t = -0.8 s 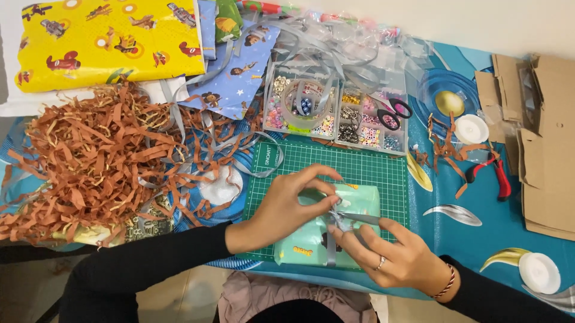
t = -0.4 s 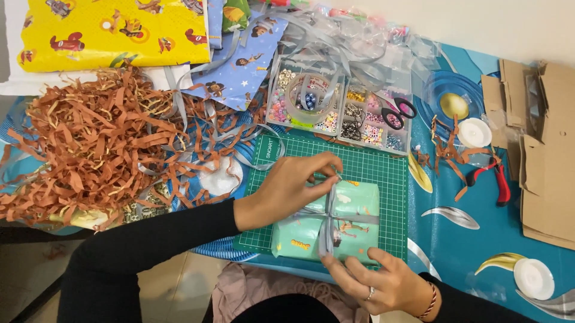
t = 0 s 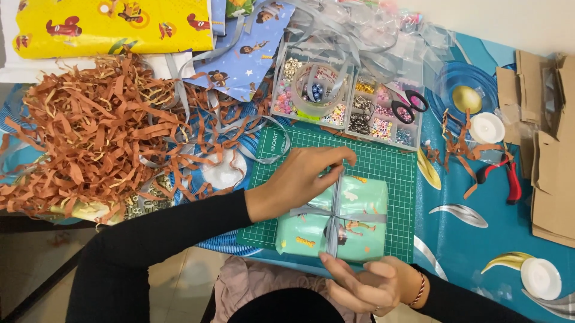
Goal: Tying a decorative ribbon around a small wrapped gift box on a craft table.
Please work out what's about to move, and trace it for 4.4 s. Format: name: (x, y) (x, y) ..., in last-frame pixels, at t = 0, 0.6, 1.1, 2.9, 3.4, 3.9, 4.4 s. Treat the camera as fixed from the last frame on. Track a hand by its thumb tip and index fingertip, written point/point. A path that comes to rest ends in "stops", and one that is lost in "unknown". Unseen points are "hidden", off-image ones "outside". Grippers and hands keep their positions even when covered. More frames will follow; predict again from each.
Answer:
left hand: (342, 168)/(353, 165) (279, 151)/(287, 115) (274, 214)/(278, 170) (263, 190)/(284, 164) (283, 204)/(284, 165) (292, 276)/(297, 231) (286, 274)/(277, 207)
right hand: (327, 256)/(328, 275) (432, 278)/(422, 237) (403, 221)/(393, 180) (416, 216)/(404, 182) (407, 218)/(392, 180) (372, 284)/(390, 218) (373, 283)/(404, 205)

